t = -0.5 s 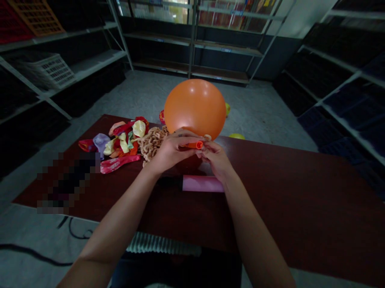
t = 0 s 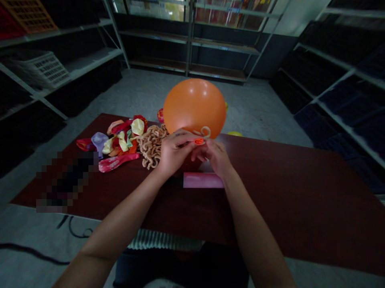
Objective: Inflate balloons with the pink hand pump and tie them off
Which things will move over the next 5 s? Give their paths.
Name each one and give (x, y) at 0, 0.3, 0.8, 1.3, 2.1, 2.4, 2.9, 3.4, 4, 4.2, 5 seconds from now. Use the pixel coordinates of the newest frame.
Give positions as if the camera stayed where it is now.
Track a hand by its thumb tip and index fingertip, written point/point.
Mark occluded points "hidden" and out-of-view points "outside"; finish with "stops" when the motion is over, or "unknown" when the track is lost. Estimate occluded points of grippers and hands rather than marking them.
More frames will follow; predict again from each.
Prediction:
inflated orange balloon: (195, 109) (191, 110) (196, 109) (211, 112) (195, 100) (197, 107) (181, 111) (195, 105) (190, 101) (193, 93) (191, 108)
short beige string: (206, 132) (212, 133) (192, 137) (200, 139) (200, 149) (209, 150) (211, 153) hidden hidden hidden hidden
left hand: (201, 140)/(204, 142) (200, 147)/(206, 149) (187, 124)/(184, 125) (201, 137)/(199, 136) (198, 136)/(198, 136) (200, 140)/(203, 141) (203, 150)/(207, 152) (200, 145)/(202, 136) (197, 150)/(198, 147) (197, 145)/(196, 141) (195, 149)/(202, 140)
right hand: (205, 139)/(192, 146) (211, 135)/(202, 136) (196, 142)/(195, 154) (185, 149)/(186, 151) (198, 138)/(197, 149) (206, 135)/(208, 148) (204, 139)/(208, 147) (197, 141)/(204, 151) (196, 140)/(198, 147) (200, 137)/(203, 146) (198, 140)/(201, 150)

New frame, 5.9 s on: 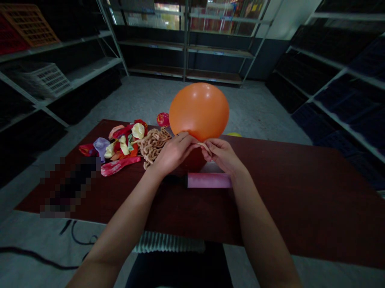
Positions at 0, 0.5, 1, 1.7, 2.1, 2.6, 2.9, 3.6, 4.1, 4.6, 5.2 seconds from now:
inflated orange balloon: (199, 112) (229, 101) (211, 105) (202, 107) (206, 113) (202, 111) (182, 109) (205, 102) (210, 94) (202, 109) (204, 109)
short beige string: (205, 147) (200, 150) (202, 145) (198, 144) (191, 141) (196, 144) (208, 142) (202, 146) (198, 148) (206, 143) (195, 148)
left hand: (197, 145)/(197, 146) (197, 140)/(197, 145) (198, 136)/(199, 137) (198, 136)/(199, 134) (197, 134)/(203, 137) (205, 137)/(211, 139) (204, 140)/(203, 131) (202, 141)/(208, 140) (203, 138)/(200, 138) (202, 134)/(205, 140) (195, 141)/(201, 143)
right hand: (204, 142)/(203, 146) (196, 143)/(195, 149) (200, 140)/(197, 141) (195, 142)/(193, 140) (193, 143)/(190, 141) (198, 140)/(198, 142) (205, 136)/(207, 146) (199, 140)/(201, 143) (193, 143)/(195, 144) (198, 139)/(198, 142) (194, 141)/(192, 141)

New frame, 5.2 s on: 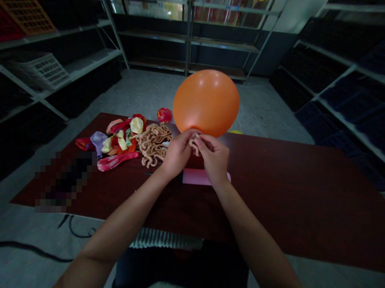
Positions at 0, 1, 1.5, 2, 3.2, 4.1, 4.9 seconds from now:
inflated orange balloon: (206, 103) (196, 101) (202, 95) (203, 99) (215, 94) (216, 107) (224, 109)
short beige string: (195, 144) (207, 141) (201, 143) (195, 141) (204, 134) (205, 135) (204, 137)
left hand: (195, 137)/(201, 139) (200, 136)/(204, 135) (204, 139)/(205, 138) (197, 131)/(193, 134) (201, 134)/(197, 139) (202, 131)/(196, 139) (201, 134)/(198, 142)
right hand: (194, 138)/(193, 137) (205, 136)/(204, 138) (198, 138)/(199, 141) (192, 140)/(191, 141) (200, 139)/(198, 139) (201, 139)/(196, 139) (201, 143)/(194, 138)

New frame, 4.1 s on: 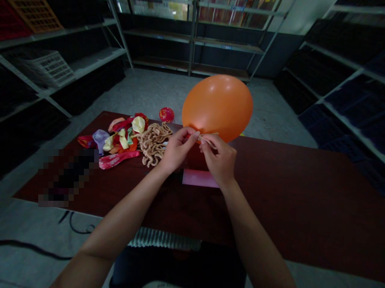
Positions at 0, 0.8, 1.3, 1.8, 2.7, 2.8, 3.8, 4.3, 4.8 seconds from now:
inflated orange balloon: (218, 109) (226, 111) (218, 109) (203, 102) (211, 94) (212, 88) (232, 97) (215, 108) (213, 102)
short beige string: (206, 137) (206, 139) (202, 138) (205, 135) (202, 140) (201, 137) (199, 137) (190, 137) (188, 135)
left hand: (203, 132)/(197, 140) (202, 135)/(199, 143) (203, 134)/(201, 145) (205, 139)/(201, 133) (206, 136)/(200, 140) (200, 131)/(194, 136) (196, 126)/(192, 131) unknown

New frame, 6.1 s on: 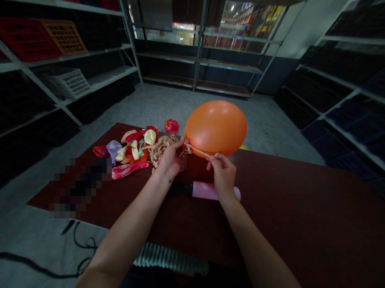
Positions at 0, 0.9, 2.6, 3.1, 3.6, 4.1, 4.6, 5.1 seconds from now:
inflated orange balloon: (215, 129) (213, 124) (233, 77) (203, 117) stops
short beige string: (196, 150) (213, 153) hidden hidden hidden hidden hidden hidden
pink hand pump: (206, 190) (206, 190) (206, 190) (206, 190) (212, 190) (207, 180) (223, 172) (226, 171)
uninflated pink-red patterned balloon: (128, 170) (128, 170) hidden hidden (134, 168) (164, 163) (197, 157) (206, 159)
left hand: (187, 135)/(187, 141) (203, 159)/(204, 158) (227, 91)/(222, 65) (173, 123)/(170, 106) (136, 163)/(132, 156) (161, 158)/(165, 158) (195, 144)/(195, 141) (200, 144)/(209, 160)
right hand: (211, 154)/(211, 164) (214, 152)/(212, 156) (226, 150)/(221, 151) (202, 165)/(201, 167) (201, 185)/(202, 177) (204, 161)/(187, 166) (225, 150)/(207, 157) (228, 150)/(208, 154)

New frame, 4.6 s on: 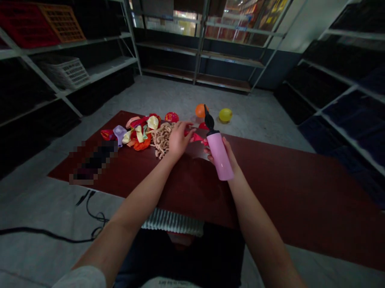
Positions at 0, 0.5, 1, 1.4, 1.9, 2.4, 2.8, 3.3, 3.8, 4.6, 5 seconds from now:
pink hand pump: (219, 153) (221, 152) (212, 160) (209, 165) (210, 164) (211, 163) (214, 163) (212, 164) (213, 163) (196, 162) (186, 155)
uninflated pink-red patterned balloon: (196, 138) (204, 137) (167, 117) (167, 115) (168, 117) (175, 119) (177, 119) (176, 120) (174, 121) (159, 122) (148, 127)
left hand: (195, 129)/(195, 126) (198, 128)/(207, 142) (169, 119)/(170, 112) (170, 118)/(168, 109) (177, 119)/(175, 112) (183, 122)/(183, 116) (186, 122)/(186, 118) (185, 121)/(185, 118) (186, 123)/(184, 116) (170, 112)/(170, 133) (165, 113)/(165, 134)
right hand: (221, 133)/(205, 140) (223, 134)/(205, 138) (207, 142)/(193, 148) (200, 147)/(190, 156) (202, 146)/(191, 153) (205, 144)/(192, 151) (206, 143)/(193, 151) (204, 144)/(192, 152) (205, 143)/(192, 152) (189, 161)/(188, 158) (187, 166)/(188, 152)

